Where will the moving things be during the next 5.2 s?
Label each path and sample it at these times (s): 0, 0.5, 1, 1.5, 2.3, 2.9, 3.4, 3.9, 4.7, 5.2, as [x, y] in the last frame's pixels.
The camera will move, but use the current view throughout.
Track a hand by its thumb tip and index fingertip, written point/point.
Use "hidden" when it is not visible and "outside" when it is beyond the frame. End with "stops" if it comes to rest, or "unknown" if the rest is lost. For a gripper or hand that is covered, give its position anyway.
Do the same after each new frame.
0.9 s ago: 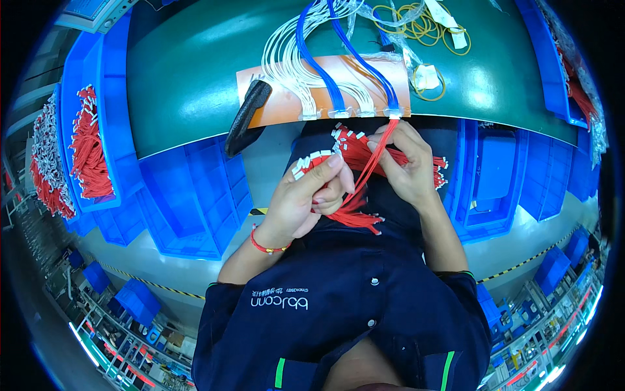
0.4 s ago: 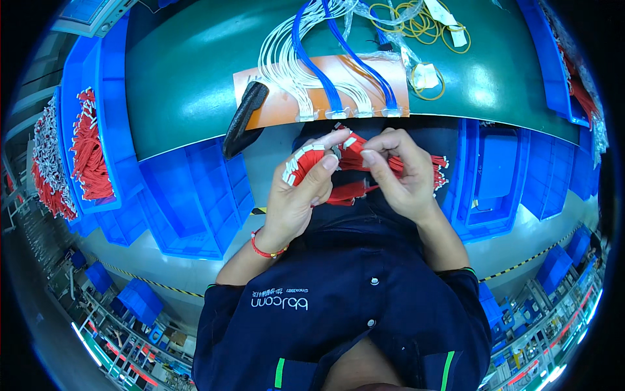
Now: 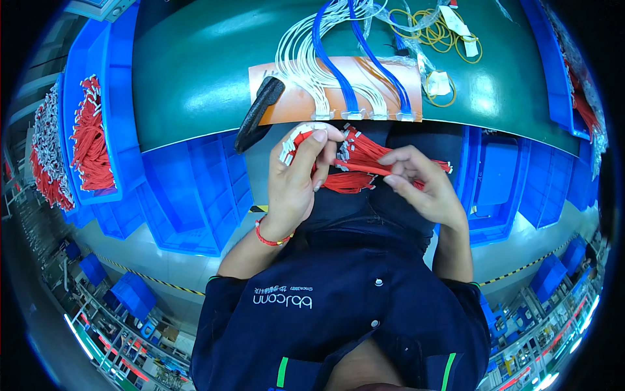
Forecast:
bundle of red wires with white connectors: [311, 164] [310, 163] [304, 163] [303, 167] [331, 180] [325, 168] [308, 163] [309, 161] [301, 165] [308, 165]
red cable with white connectors: [357, 167] [355, 169] [356, 178] [357, 188] [377, 171] hidden hidden hidden hidden hidden
red cable with white connectors: hidden hidden hidden hidden hidden [360, 161] [374, 163] [359, 169] [353, 179] [356, 183]
left hand: [319, 133]/[341, 136] [316, 126]/[337, 133] [308, 127]/[333, 127] [305, 129]/[332, 129] [337, 148]/[354, 180] [339, 146]/[356, 137] [316, 127]/[339, 134] [314, 125]/[337, 124] [303, 131]/[325, 128] [310, 127]/[338, 127]
right hand: [391, 178]/[386, 166] [403, 169]/[389, 162] [403, 130]/[388, 127] [409, 127]/[388, 124] [382, 148]/[384, 141] [366, 172]/[359, 155] [434, 169]/[424, 163] [404, 136]/[388, 131] [405, 131]/[386, 128] [412, 128]/[386, 126]

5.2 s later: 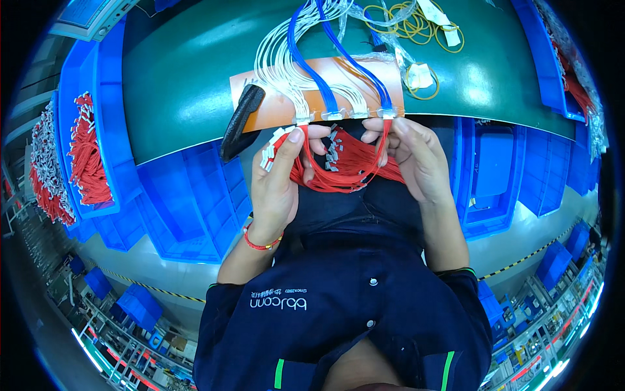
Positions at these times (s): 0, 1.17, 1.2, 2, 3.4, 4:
bundle of red wires with white connectors: [295, 168] [313, 173] [311, 173] [294, 164] [299, 160] [331, 209]
red cable with white connectors: hidden [341, 155] [342, 156] [347, 170] [364, 176] hidden
left hand: [294, 131]/[322, 129] [326, 152]/[341, 143] [325, 149]/[340, 141] [299, 130]/[321, 131] [301, 121]/[334, 135] [344, 189]/[352, 210]
right hand: [398, 124]/[372, 124] [354, 162]/[356, 152] [350, 167]/[350, 153] [396, 159]/[381, 155] [355, 143]/[357, 137] [357, 144]/[360, 136]

